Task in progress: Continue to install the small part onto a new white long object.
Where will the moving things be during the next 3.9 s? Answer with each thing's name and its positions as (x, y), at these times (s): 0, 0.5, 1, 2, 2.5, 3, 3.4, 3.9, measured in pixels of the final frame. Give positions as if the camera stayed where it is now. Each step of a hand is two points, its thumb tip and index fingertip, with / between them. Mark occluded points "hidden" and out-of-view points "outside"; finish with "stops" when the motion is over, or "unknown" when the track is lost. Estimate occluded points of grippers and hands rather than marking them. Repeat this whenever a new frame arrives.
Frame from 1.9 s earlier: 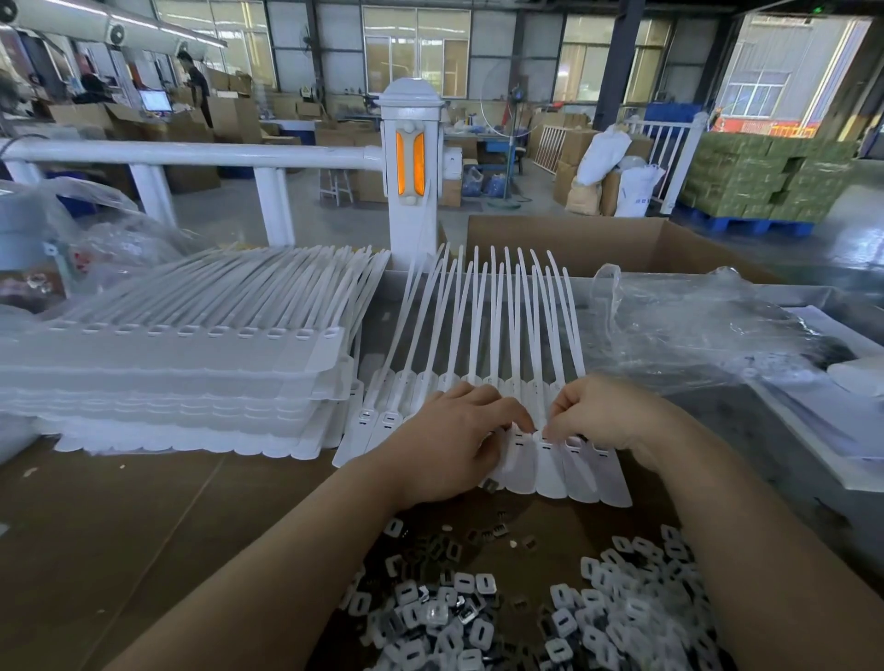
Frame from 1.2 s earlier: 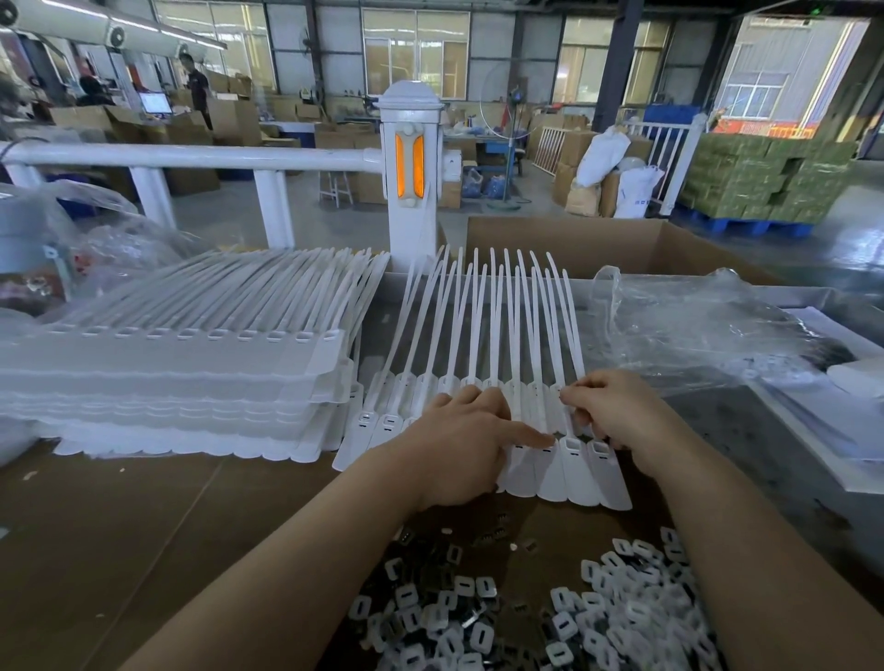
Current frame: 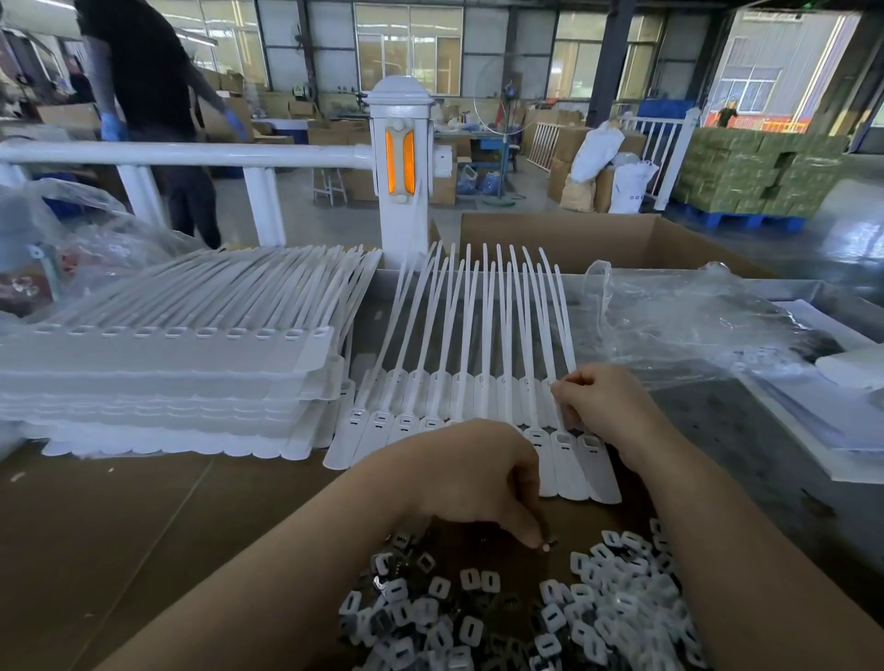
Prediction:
small metal clip: (547, 541) (531, 478) (520, 408) (561, 418) (561, 429) stops
left hand: (546, 537)/(536, 510) (542, 476)/(531, 468) (514, 409)/(517, 408) (526, 448)/(528, 416) (524, 446)/(525, 414) (525, 448)/(526, 415) (524, 450)/(529, 417) (525, 532)/(536, 497)
right hand: (554, 382)/(551, 398) (554, 378)/(550, 390) (522, 401)/(517, 405) (555, 402)/(553, 411) (556, 421)/(562, 426) (557, 432)/(565, 430) (563, 431)/(562, 425) (564, 398)/(562, 400)

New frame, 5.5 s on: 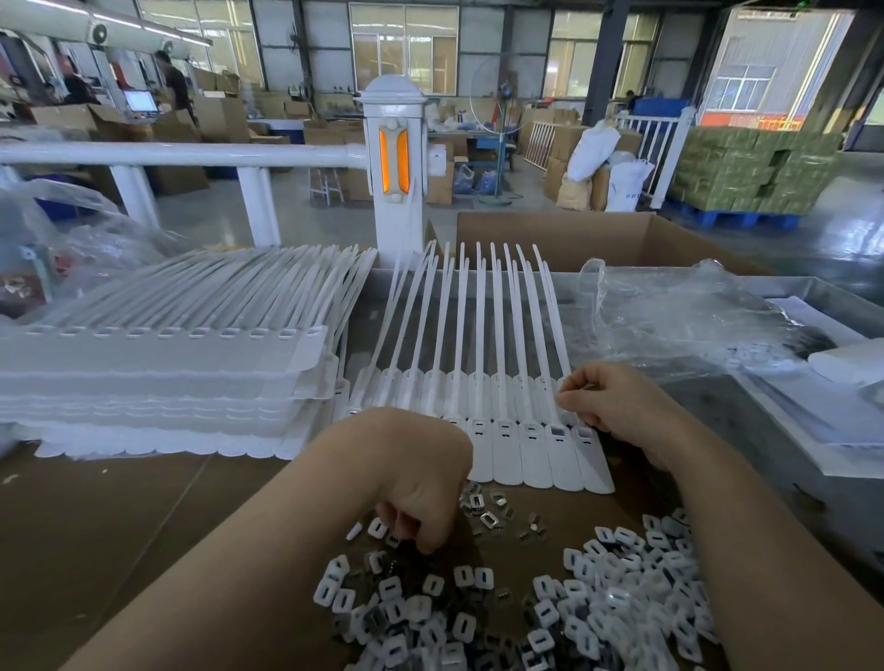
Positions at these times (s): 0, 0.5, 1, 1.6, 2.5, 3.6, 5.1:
small metal clip: hidden hidden hidden hidden (498, 495) (529, 403) hidden
left hand: (427, 539)/(421, 525) (470, 523)/(471, 516) (421, 571)/(408, 533) (430, 534)/(415, 527) (495, 482)/(498, 482) (524, 386)/(524, 418) (580, 429)/(561, 423)
right hand: (559, 396)/(559, 400) (559, 396)/(559, 400) (560, 396)/(560, 400) (560, 396)/(560, 400) (552, 388)/(553, 389) (529, 403)/(529, 402) (564, 369)/(554, 370)

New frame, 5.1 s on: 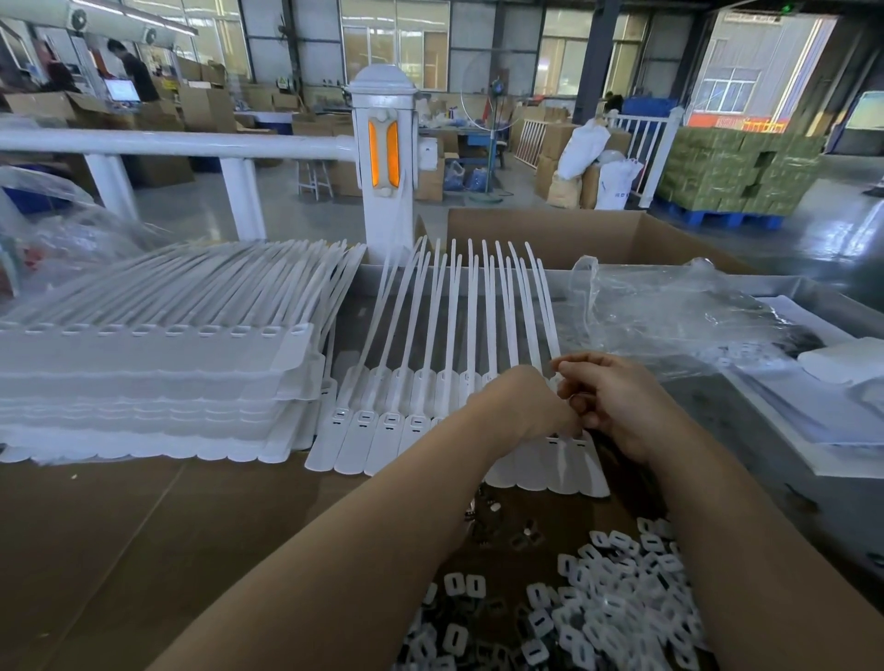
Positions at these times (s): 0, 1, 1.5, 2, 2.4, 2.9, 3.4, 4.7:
left hand: (573, 429)/(553, 422) (576, 433)/(550, 413) (561, 422)/(579, 426) (590, 507)/(610, 505) (610, 530)/(629, 528) (535, 430)/(538, 429) (525, 444)/(535, 441) (556, 425)/(534, 413)

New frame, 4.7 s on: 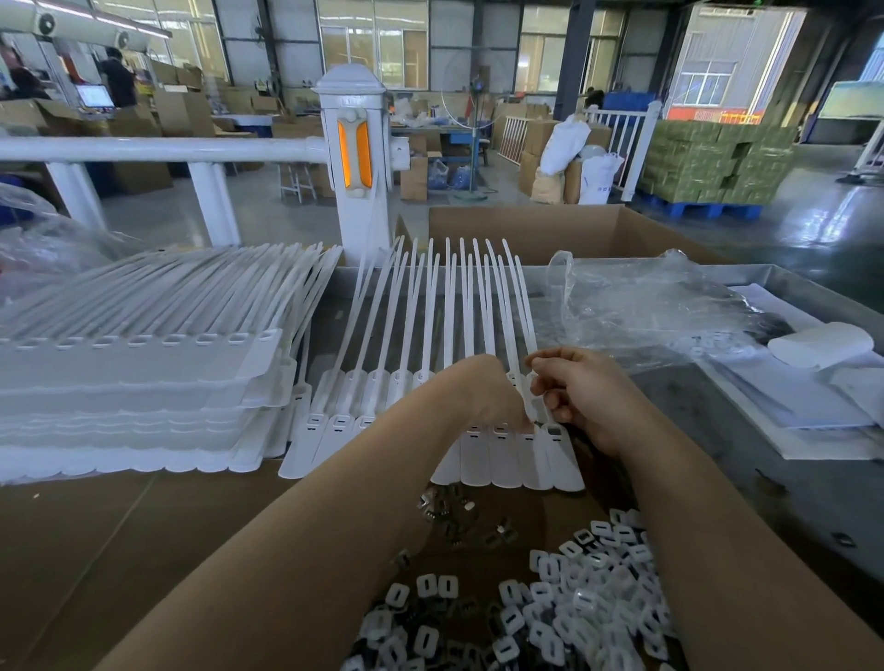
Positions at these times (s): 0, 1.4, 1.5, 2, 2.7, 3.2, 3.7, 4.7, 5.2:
small white plastic cap: hidden (560, 548) (555, 537) (502, 395) (512, 371) hidden hidden (524, 439) (530, 438)
left hand: (530, 423)/(509, 412) (549, 590)/(561, 550) (546, 559)/(546, 538) (500, 402)/(502, 399) (506, 373)/(513, 369) (557, 409)/(549, 416) (550, 417)/(538, 412) (507, 416)/(504, 417) (528, 436)/(532, 435)
right hand: (533, 366)/(524, 365) (534, 373)/(519, 377) (533, 373)/(519, 377) (512, 374)/(507, 372) (511, 355)/(510, 368) (544, 351)/(537, 374) (543, 355)/(535, 376) (538, 359)/(533, 375) (536, 363)/(529, 377)

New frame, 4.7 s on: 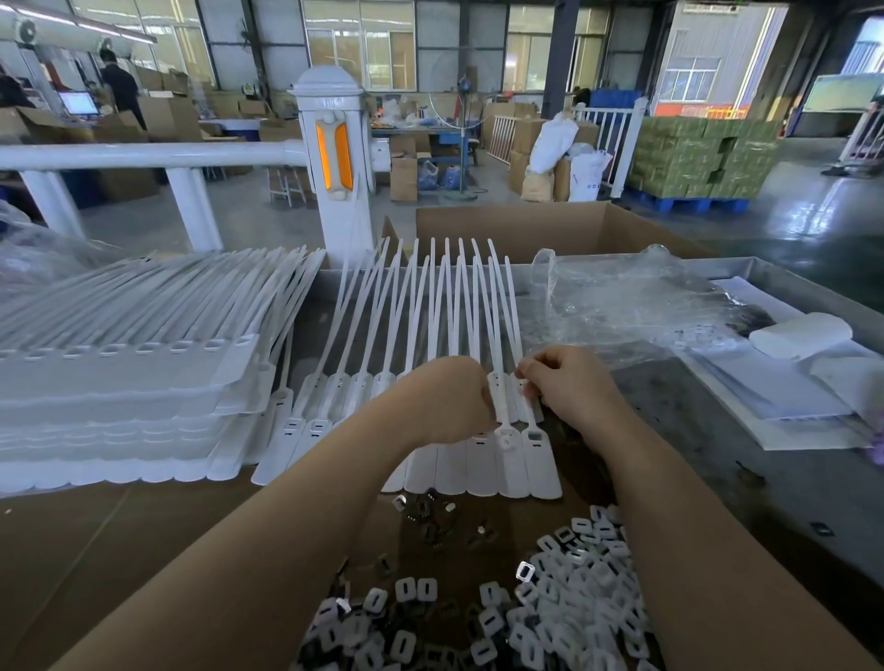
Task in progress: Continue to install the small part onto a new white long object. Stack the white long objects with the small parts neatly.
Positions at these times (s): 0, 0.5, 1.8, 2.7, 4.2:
strip of white plastic seal ties: (420, 387) (420, 387) (420, 387) (420, 387) (432, 374)
left hand: (490, 415)/(487, 416) (510, 434)/(514, 433) (523, 418)/(522, 426) (545, 424)/(509, 422) (452, 442)/(441, 380)
right hand: (521, 357)/(516, 373) (518, 361)/(512, 375) (518, 363)/(515, 377) (529, 358)/(530, 362) (528, 320)/(537, 338)

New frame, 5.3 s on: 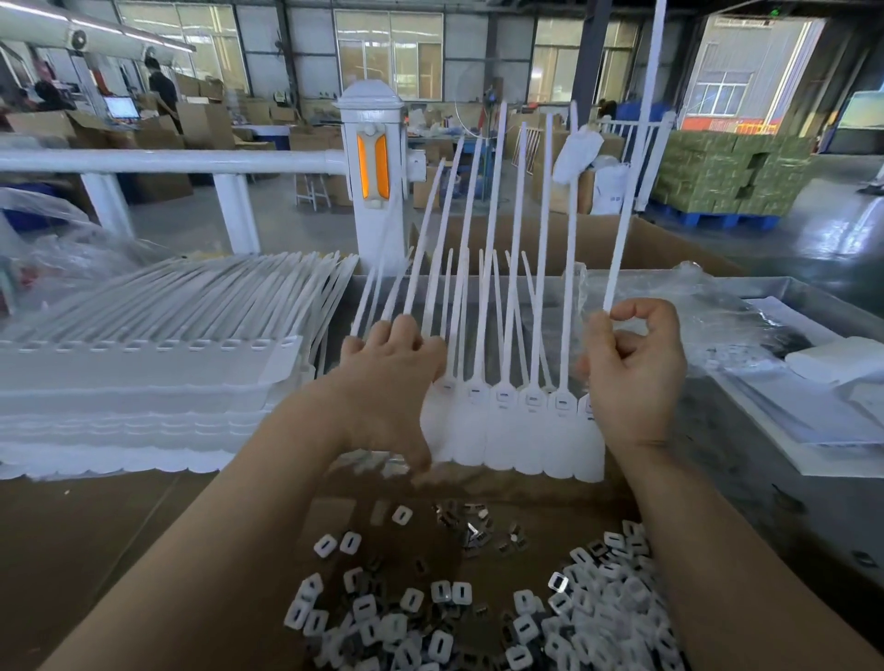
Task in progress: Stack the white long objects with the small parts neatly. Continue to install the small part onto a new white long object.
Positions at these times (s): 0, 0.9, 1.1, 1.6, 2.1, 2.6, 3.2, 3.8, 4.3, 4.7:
strip of white plastic seal ties: (477, 353) (456, 354) (456, 351) (453, 335) (445, 334) stops
strip of white plastic seal ties: (164, 327) (164, 327) (164, 327) (164, 327) (164, 327) (163, 328) (158, 277) (399, 330) (468, 376) (465, 387)
left hand: (433, 465)/(441, 375) (444, 420)/(442, 361) (440, 429)/(443, 365) (438, 385)/(440, 359) (369, 339)/(352, 296) (299, 342)/(263, 337) (258, 180)/(220, 200) (528, 307)/(499, 287) (447, 410)/(444, 372) (441, 454)/(447, 412)
right hand: (597, 312)/(612, 313) (505, 366)/(521, 323) (468, 449)/(459, 376) (501, 399)/(472, 372) (501, 397)/(474, 369) (502, 400)/(477, 372) (498, 400)/(474, 370) (511, 330)/(469, 318) (539, 366)/(529, 349) (477, 442)/(469, 433)

